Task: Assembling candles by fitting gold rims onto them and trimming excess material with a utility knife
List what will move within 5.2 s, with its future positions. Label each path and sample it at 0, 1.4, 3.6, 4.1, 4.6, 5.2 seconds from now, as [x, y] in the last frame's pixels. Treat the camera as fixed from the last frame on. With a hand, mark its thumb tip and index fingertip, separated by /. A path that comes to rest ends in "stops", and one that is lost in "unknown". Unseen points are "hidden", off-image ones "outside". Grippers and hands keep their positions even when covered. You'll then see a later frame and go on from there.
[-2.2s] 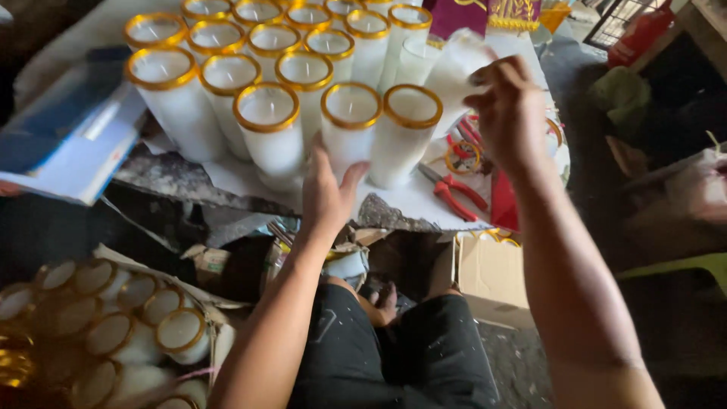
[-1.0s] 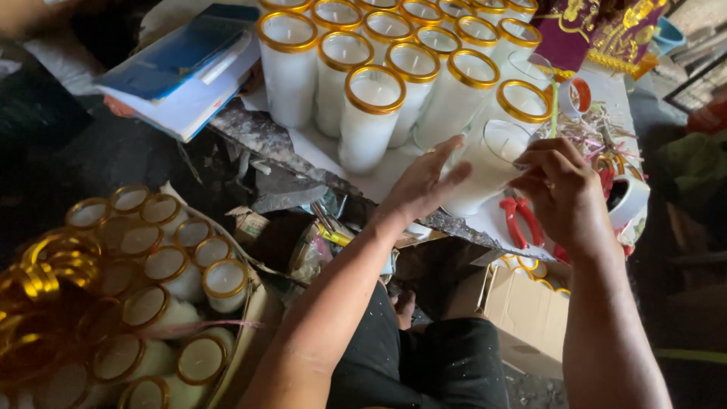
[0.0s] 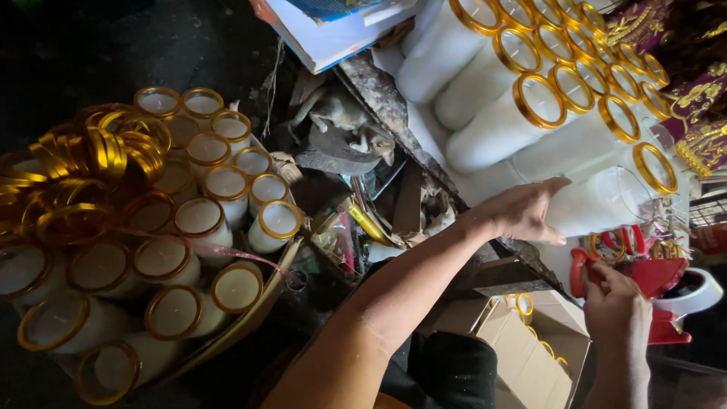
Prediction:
white glass candle without a rim: [596, 203] [551, 189] [536, 207] [536, 207] [536, 207] [551, 189]
left hand: [561, 244]/[573, 194] [586, 226]/[585, 180] unknown
right hand: [591, 284]/[595, 264] [449, 319]/[449, 321] [417, 336]/[418, 323] [421, 338]/[420, 325] [408, 330]/[408, 322] [421, 336]/[422, 323]

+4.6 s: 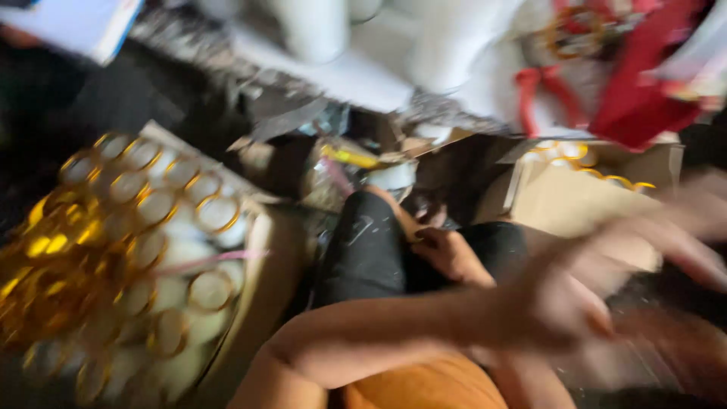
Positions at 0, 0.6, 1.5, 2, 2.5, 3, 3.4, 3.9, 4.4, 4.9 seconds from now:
white glass candle without a rim: [457, 40] [458, 7] [465, 10] [459, 6] [508, 189] [497, 280] stops
red-handled pliers: [543, 89] [543, 89] [527, 80] [613, 77] [589, 346] [560, 352] [554, 357] [555, 356] [549, 358] [559, 361]
left hand: [628, 339]/[651, 221] [474, 65]/outside [483, 73]/outside [476, 65]/outside [533, 247]/[532, 159] [522, 317]/[549, 272] [577, 326]/[555, 282] [581, 326]/[554, 283] [579, 325]/[553, 284] [577, 330]/[556, 287]
right hand: [414, 244]/[414, 235] [413, 247]/[414, 234] [512, 111]/[532, 90] [614, 107]/[596, 90] [567, 349]/[567, 346] [548, 359]/[563, 345] [543, 358]/[560, 341] [545, 360]/[563, 344] [534, 356]/[547, 356] [544, 363]/[559, 352]

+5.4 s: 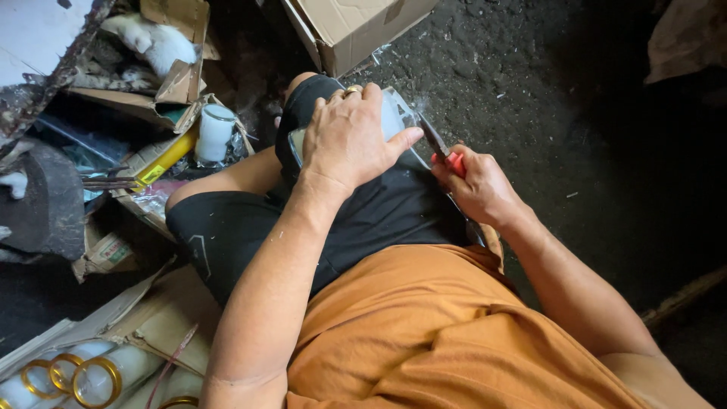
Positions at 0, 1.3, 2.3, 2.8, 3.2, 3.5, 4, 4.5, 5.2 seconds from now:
right hand: [434, 175]/[440, 166] [444, 171]/[451, 158] [441, 171]/[445, 152] [445, 177]/[449, 165] [450, 174]/[450, 148] [443, 173]/[446, 159] [443, 171]/[448, 152] [443, 165]/[470, 174] [433, 162]/[440, 149]

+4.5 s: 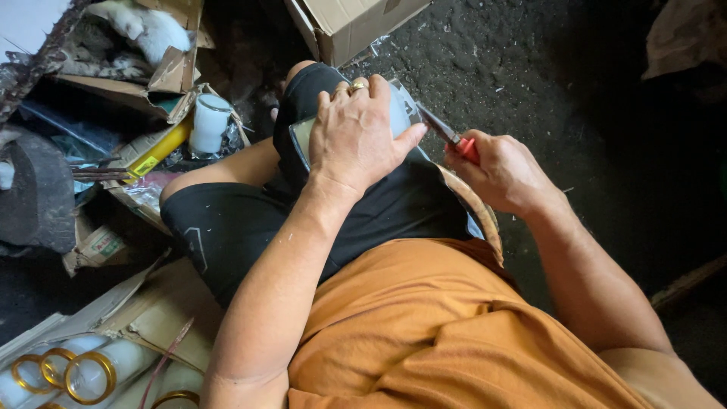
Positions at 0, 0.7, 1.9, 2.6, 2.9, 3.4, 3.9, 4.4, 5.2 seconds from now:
white glass candle without a rim: [356, 122] [350, 113] [348, 106] [348, 107] [348, 106] [346, 105] [346, 104] [347, 105] [348, 117]
red-handled pliers: [459, 143] [447, 142] [444, 137] [441, 136] [437, 134] [440, 134] [437, 137] [439, 134] [444, 141]
left hand: [424, 126]/[377, 93] [420, 113]/[371, 92] [413, 116]/[365, 86] [412, 111]/[365, 87] [413, 112]/[364, 88] [411, 111]/[364, 86] [411, 109]/[363, 84] [413, 111]/[364, 85] [419, 120]/[369, 93]
right hand: [445, 158]/[472, 167] [435, 155]/[442, 142] [432, 151]/[433, 149] [428, 147]/[430, 149] [426, 149]/[428, 137] [427, 148]/[429, 145] [425, 146]/[430, 141] [426, 148]/[432, 141] [433, 153]/[438, 159]

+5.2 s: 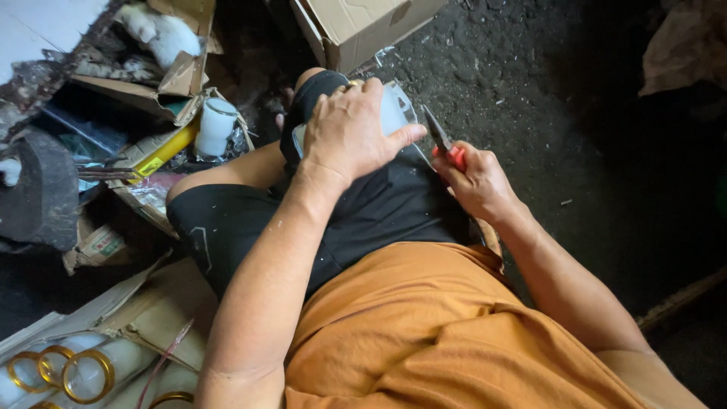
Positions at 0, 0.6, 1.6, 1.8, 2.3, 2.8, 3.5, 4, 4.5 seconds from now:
white glass candle without a rim: [356, 123] [360, 127] [360, 128] [360, 128] [360, 127] [357, 123] [352, 117] [361, 120] [351, 141]
red-handled pliers: [448, 149] [455, 154] [452, 155] [452, 153] [455, 152] [448, 150] [456, 146] [467, 141] [471, 147]
left hand: [425, 127]/[377, 100] [432, 132]/[380, 92] [431, 136]/[381, 94] [431, 137]/[381, 95] [430, 138]/[381, 93] [427, 126]/[379, 101] [392, 146]/[362, 79] [401, 157]/[394, 97] [383, 160]/[342, 104]
right hand: [437, 159]/[442, 166] [444, 168]/[453, 164] [441, 173]/[446, 170] [440, 174]/[447, 165] [448, 176]/[451, 179] [436, 165]/[445, 151] [441, 164]/[451, 155] [453, 155]/[460, 155] [465, 129]/[457, 139]

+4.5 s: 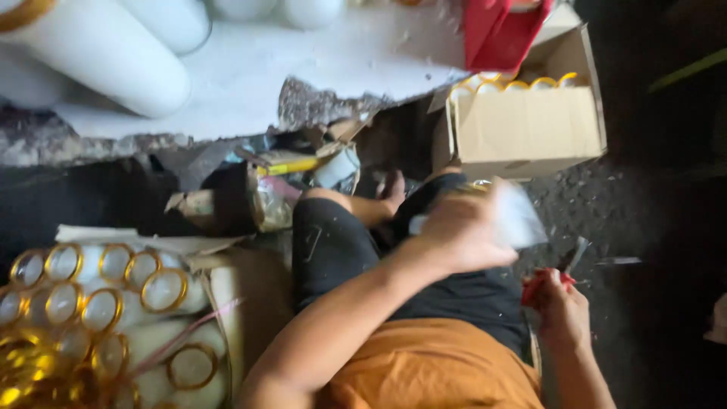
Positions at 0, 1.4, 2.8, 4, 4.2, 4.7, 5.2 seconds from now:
white glass candle without a rim: [488, 222] [272, 26] hidden hidden hidden [298, 81] [298, 81]
red-handled pliers: [553, 278] [386, 55] stops
gold rim ring: hidden hidden hidden outside outside [215, 330] [290, 291]
gold rim ring: hidden hidden hidden outside outside [215, 330] [290, 295]
left hand: [503, 245]/[498, 196] [300, 57]/outside outside outside outside [241, 343]/[238, 343] [307, 317]/[298, 310]
right hand: [549, 264]/[537, 269] [366, 238]/[372, 229] [396, 228]/[380, 228] [381, 231]/[380, 223] [379, 232]/[382, 226] [323, 257]/[317, 243] [309, 281]/[305, 274]

